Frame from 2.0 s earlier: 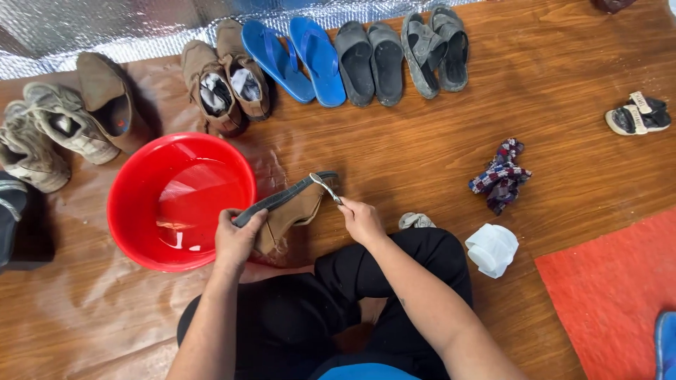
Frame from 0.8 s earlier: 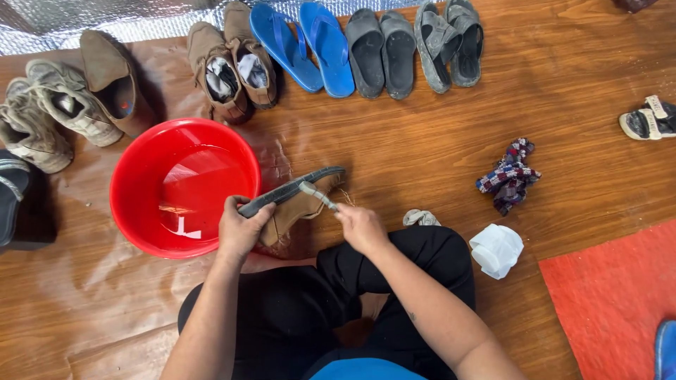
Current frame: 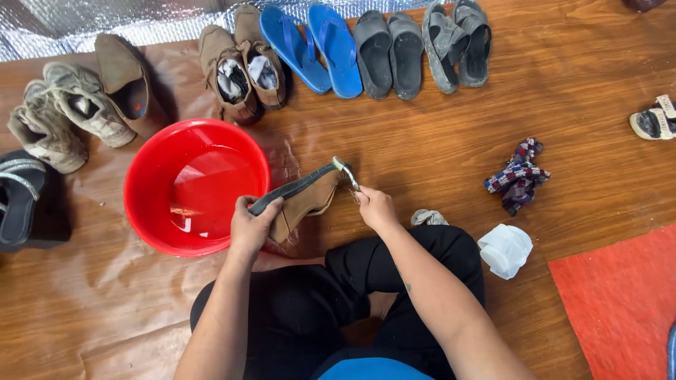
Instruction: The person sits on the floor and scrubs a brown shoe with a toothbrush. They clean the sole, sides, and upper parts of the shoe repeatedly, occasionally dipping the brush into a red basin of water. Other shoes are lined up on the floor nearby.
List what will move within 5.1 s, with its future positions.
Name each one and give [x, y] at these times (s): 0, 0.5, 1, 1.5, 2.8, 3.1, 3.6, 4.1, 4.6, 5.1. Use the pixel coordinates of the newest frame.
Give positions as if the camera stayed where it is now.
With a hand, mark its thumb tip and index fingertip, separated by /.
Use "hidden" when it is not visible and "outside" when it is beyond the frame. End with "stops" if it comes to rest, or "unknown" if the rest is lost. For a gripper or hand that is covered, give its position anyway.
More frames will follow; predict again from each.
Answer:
brown slip-on shoe: [300, 199] [301, 197] [316, 195] [322, 198] [312, 183] [318, 185] [317, 183] [318, 186] [318, 186] [313, 181]
white and green toothbrush: [350, 175] [356, 173] [345, 188] [351, 190] [353, 188] [352, 191] [348, 185] [347, 183] [402, 150] [393, 141]
left hand: [276, 198]/[257, 199] [285, 202]/[260, 199] [301, 232]/[286, 202] [309, 231]/[291, 205] [267, 189]/[275, 205] [291, 185]/[279, 203] [294, 192]/[281, 206] [294, 194]/[280, 206] [294, 226]/[278, 210] [331, 208]/[319, 206]
right hand: [356, 194]/[356, 186] [360, 192]/[359, 187] [361, 196]/[360, 194] [366, 205]/[365, 200] [360, 206]/[362, 205] [364, 210]/[363, 206] [372, 205]/[364, 191] [367, 198]/[364, 186] [402, 170]/[403, 170] [391, 163]/[387, 170]

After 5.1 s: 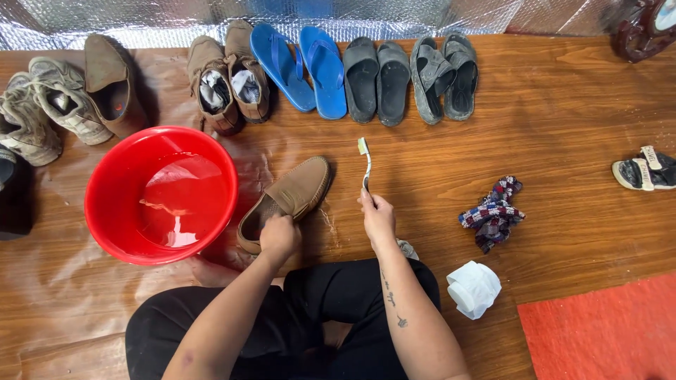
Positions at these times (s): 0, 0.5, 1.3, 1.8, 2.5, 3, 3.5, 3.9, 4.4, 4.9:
brown slip-on shoe: [286, 201] [292, 217] [287, 218] [290, 219] [294, 219] [292, 217] stops
white and green toothbrush: [367, 169] [306, 219] [323, 207] [324, 204] [337, 201] [323, 205] [311, 216] [333, 200] [300, 213] [335, 183]
left hand: [301, 230]/[291, 226] [273, 214]/[276, 217] [268, 208]/[276, 220] [272, 203]/[282, 217] [280, 210]/[283, 223] [293, 214]/[284, 219] [297, 236]/[280, 208] [299, 239]/[283, 227] [299, 233]/[284, 228] [289, 220]/[288, 216]
right hand: [362, 191]/[359, 198] [323, 226]/[323, 225] [334, 218]/[335, 215] [333, 219]/[335, 217] [340, 216]/[343, 215] [332, 217]/[337, 217] [329, 223]/[332, 224] [335, 222]/[334, 222] [325, 225]/[318, 211] [343, 211]/[336, 191]

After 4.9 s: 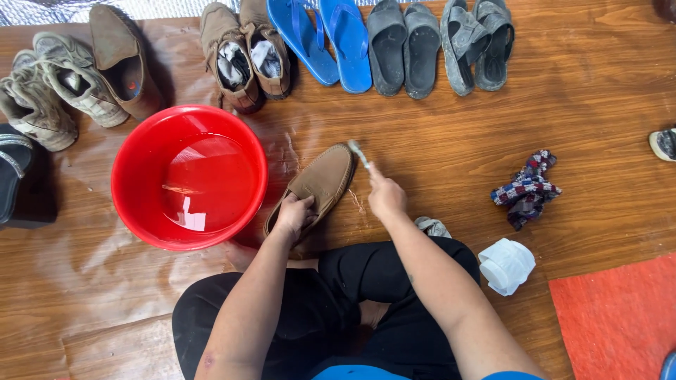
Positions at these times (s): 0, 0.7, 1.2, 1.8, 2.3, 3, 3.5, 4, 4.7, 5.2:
white and green toothbrush: [362, 157] [344, 164] [350, 164] [339, 204] [374, 159] [360, 179] [362, 177] [376, 148] [380, 159] [351, 180]
left hand: [313, 196]/[311, 192] [312, 196]/[310, 192] [312, 195]/[309, 192] [307, 177]/[308, 195] [299, 177]/[302, 191] [300, 178]/[302, 190] [300, 175]/[303, 187] [291, 168]/[303, 177] [330, 193]/[330, 205] [326, 193]/[330, 194]
right hand: [371, 186]/[363, 166] [356, 189]/[346, 170] [365, 190]/[356, 173] [364, 192]/[362, 191] [380, 170]/[383, 173] [369, 183]/[375, 185] [371, 182]/[377, 183] [391, 161]/[394, 161] [389, 181]/[384, 180] [368, 199]/[370, 202]

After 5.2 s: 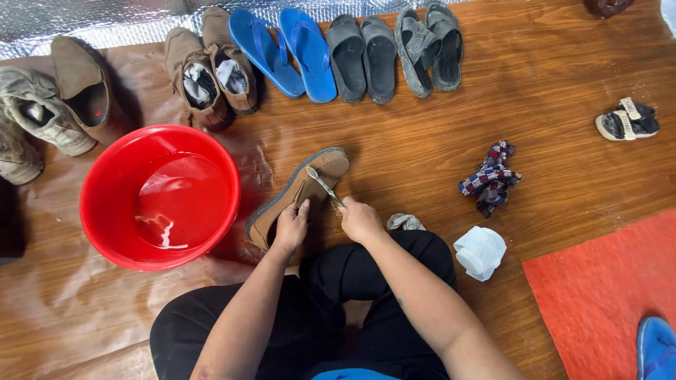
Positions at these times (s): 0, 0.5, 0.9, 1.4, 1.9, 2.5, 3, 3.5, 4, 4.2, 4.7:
brown slip-on shoe: [295, 196] [297, 197] [298, 197] [302, 193] [314, 206] [276, 220] [257, 207] [265, 213] stops
white and green toothbrush: [327, 188] [337, 178] [358, 171] [387, 169] [383, 191] [329, 200] [295, 232] [279, 241] [299, 237] [272, 243] [264, 242]
left hand: [304, 203]/[309, 204] [307, 204]/[313, 215] [309, 203]/[314, 214] [297, 183]/[307, 189] [293, 177]/[292, 179] [313, 253]/[275, 210] [235, 240]/[237, 204] [234, 250]/[248, 220] stops
right hand: [345, 205]/[348, 208] [349, 199]/[351, 204] [361, 194]/[358, 196] [374, 190]/[375, 186] [330, 227]/[352, 194] [292, 240]/[303, 215] [314, 249]/[306, 237] [293, 240]/[297, 250] [311, 239]/[314, 252] [288, 241]/[295, 251] [279, 240]/[288, 251]

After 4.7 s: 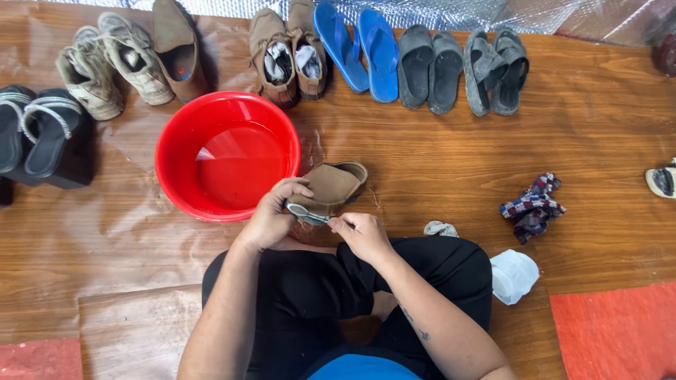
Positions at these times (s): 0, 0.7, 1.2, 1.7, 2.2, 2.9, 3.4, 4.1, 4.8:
brown slip-on shoe: [327, 189] [316, 182] [315, 178] [318, 179] [325, 182] [319, 182] [320, 181] [314, 173] [317, 178]
white and green toothbrush: [315, 215] [332, 215] [354, 183] [344, 188] [315, 204] [333, 204] [327, 202] [321, 193] [353, 172]
left hand: [288, 217]/[310, 193] [287, 207]/[296, 179] [284, 206]/[284, 173] [286, 203]/[286, 172] [290, 206]/[300, 186] [285, 211]/[297, 179] [284, 208]/[295, 179] [284, 203]/[283, 172] [287, 208]/[282, 176]
right hand: [331, 215]/[334, 229] [346, 219]/[347, 236] [362, 199]/[360, 221] [350, 207]/[346, 224] [336, 212]/[342, 236] [349, 217]/[352, 235] [341, 218]/[339, 226] [332, 212]/[331, 220] [356, 191]/[358, 203]

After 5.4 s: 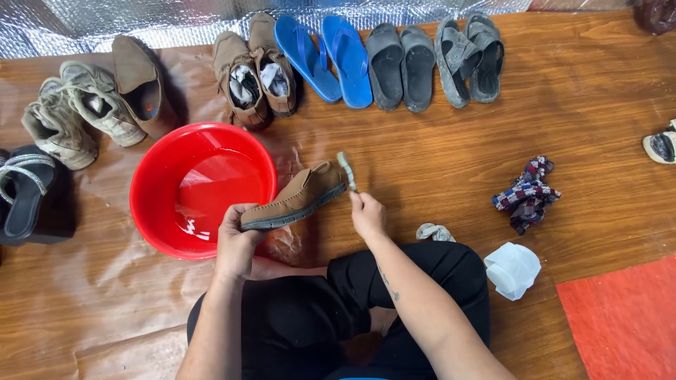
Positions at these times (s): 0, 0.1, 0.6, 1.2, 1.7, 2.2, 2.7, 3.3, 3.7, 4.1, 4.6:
white and green toothbrush: [350, 175] [347, 181] [335, 190] [323, 211] [347, 186] [342, 191] [333, 186] [307, 208] [351, 192] [363, 177] [338, 184]
right hand: [351, 197]/[353, 209] [346, 201]/[348, 213] [345, 208]/[342, 204] [334, 226]/[335, 233] [349, 205]/[346, 218] [349, 208]/[349, 227] [340, 203]/[341, 218] [317, 223]/[319, 232] [354, 203]/[356, 208] [364, 191]/[366, 195] [346, 203]/[348, 204]

